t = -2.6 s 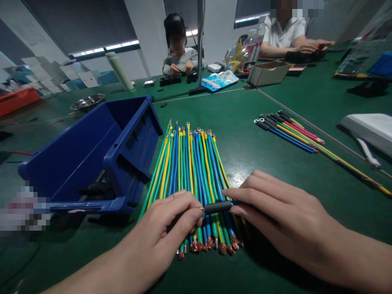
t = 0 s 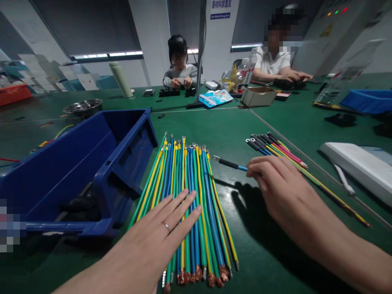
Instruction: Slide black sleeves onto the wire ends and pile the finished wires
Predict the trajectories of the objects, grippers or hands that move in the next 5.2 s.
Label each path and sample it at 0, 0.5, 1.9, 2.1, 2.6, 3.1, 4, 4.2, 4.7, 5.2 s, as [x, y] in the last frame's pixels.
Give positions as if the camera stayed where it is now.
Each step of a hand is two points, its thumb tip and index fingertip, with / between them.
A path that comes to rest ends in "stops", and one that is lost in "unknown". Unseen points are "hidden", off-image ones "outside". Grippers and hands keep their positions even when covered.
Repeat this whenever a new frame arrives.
blue wire with ring terminal: [245, 169] [252, 169] [278, 163] stops
black sleeve: [228, 163] [233, 164] [254, 149] stops
left hand: [185, 287]/[203, 214] [194, 274]/[203, 214] [192, 278]/[204, 218] [192, 281]/[206, 219] [196, 282]/[206, 219] [197, 285]/[208, 215] outside/[193, 207] [193, 272]/[189, 198] [181, 226]/[184, 196] [180, 232]/[183, 200]
right hand: [261, 180]/[247, 179] [267, 180]/[262, 182] outside/[206, 190] outside/[207, 191] outside/[207, 191] outside/[207, 194] outside/[210, 189] outside/[209, 192] outside/[207, 191] [226, 245]/[209, 189]

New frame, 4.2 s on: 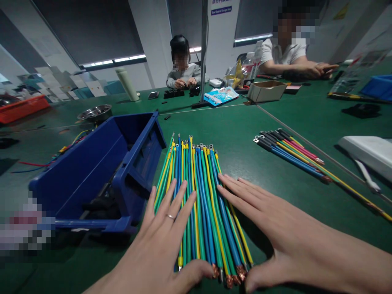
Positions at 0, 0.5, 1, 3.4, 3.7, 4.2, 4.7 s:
yellow-green wire with ring terminal: [235, 215] [235, 215] [235, 215] [248, 181] [247, 182] [243, 182] [245, 187]
left hand: [209, 267]/[200, 196] [195, 223]/[196, 194] [194, 229]/[195, 198] [135, 185]/[136, 182] [138, 182]/[139, 173] [132, 178]/[131, 168] [101, 152]/[106, 147]
right hand: outside/[220, 190] [248, 293]/[218, 189] [240, 242]/[220, 187] [254, 187]/[249, 188] [253, 188]/[249, 190] [246, 188]/[245, 184] [247, 194]/[244, 192]

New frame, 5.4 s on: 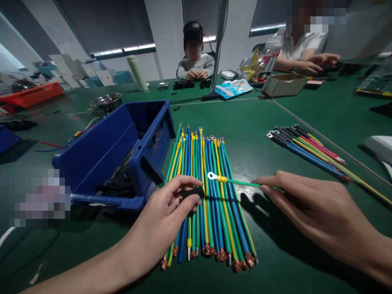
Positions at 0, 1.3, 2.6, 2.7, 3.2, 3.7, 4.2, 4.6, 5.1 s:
yellow-green wire with ring terminal: [260, 185] [247, 208] [251, 196] [249, 196] [247, 192] [258, 192] [254, 200] [256, 207] [250, 207]
black sleeve: [193, 193] [193, 201] [215, 200] [216, 201] [210, 196] [221, 193] [223, 201] [222, 207] [221, 209]
left hand: [199, 193]/[201, 187] [202, 202]/[208, 200] [207, 195]/[208, 193] [206, 194]/[202, 189] [191, 197]/[185, 180] [198, 203]/[205, 199] [202, 204]/[209, 216] [204, 205]/[207, 219] [207, 211]/[206, 224]
right hand: [266, 194]/[257, 189] [262, 209]/[246, 205] [252, 198]/[252, 206] [250, 198]/[252, 209] [256, 193]/[258, 204] [265, 194]/[254, 188] [267, 202]/[248, 197] [264, 211]/[239, 206] [261, 212]/[243, 206]

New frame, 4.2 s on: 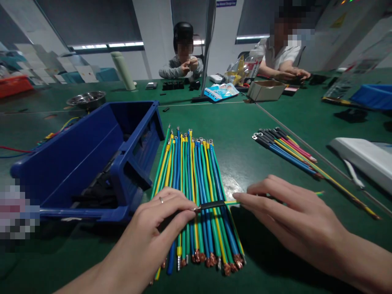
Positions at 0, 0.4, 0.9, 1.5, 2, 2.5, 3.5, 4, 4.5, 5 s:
yellow-green wire with ring terminal: [241, 201] [244, 210] [239, 212] [248, 216] [258, 207] [265, 165] [260, 162] [285, 159] [301, 167] [301, 167]
black sleeve: [213, 204] [212, 211] [211, 215] [209, 219] [212, 213] [236, 140] [237, 148] [258, 145] stops
left hand: [192, 209]/[199, 221] [193, 210]/[196, 224] [196, 216]/[195, 230] [188, 219]/[188, 235] [184, 217]/[193, 224] [195, 234]/[201, 188] [197, 235]/[205, 189] [196, 235]/[204, 190] [195, 236]/[202, 190] [199, 237]/[205, 188]
right hand: [253, 202]/[236, 199] [251, 212]/[228, 208] [248, 213]/[231, 208] [250, 214]/[248, 219] [258, 205]/[244, 194] [262, 177]/[247, 168] [266, 168]/[255, 168] [286, 161]/[290, 157] [277, 151]/[295, 130] [251, 261]/[227, 176]

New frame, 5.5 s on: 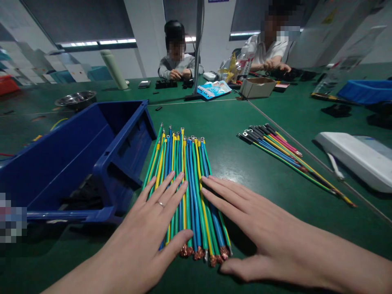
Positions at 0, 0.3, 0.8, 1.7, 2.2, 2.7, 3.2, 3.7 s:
yellow-green wire with ring terminal: [220, 215] [220, 215] [220, 215] [220, 215] [219, 194] [223, 195] [220, 195] [219, 196]
right hand: [226, 276]/[203, 192] [222, 268]/[202, 190] [224, 274]/[200, 193] [221, 225]/[210, 175] [225, 203]/[213, 183] [232, 189]/[216, 182] [224, 199]/[212, 175] [219, 226]/[211, 178]

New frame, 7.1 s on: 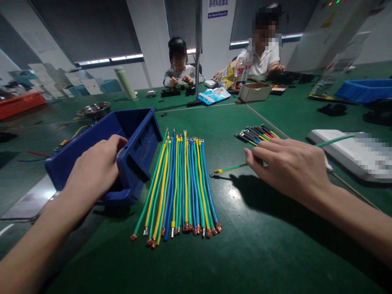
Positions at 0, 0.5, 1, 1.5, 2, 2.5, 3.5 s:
yellow-green wire with ring terminal: [269, 158] [234, 169] [237, 181] [233, 185] [232, 186] [232, 178] [232, 182]
black sleeve: hidden [183, 179] [177, 178] [179, 178] [184, 185] [195, 174] [200, 182]
left hand: [129, 150]/[129, 147] [183, 187]/[192, 176] [186, 180]/[186, 178] [187, 180]/[188, 177] [192, 187]/[195, 183] [189, 183]/[189, 174] [190, 182]/[193, 186]
right hand: [247, 152]/[263, 164] [228, 171]/[233, 176] [226, 181]/[227, 188] [223, 186]/[223, 190] [222, 187]/[223, 192] [226, 179]/[226, 184] [223, 185]/[223, 188]

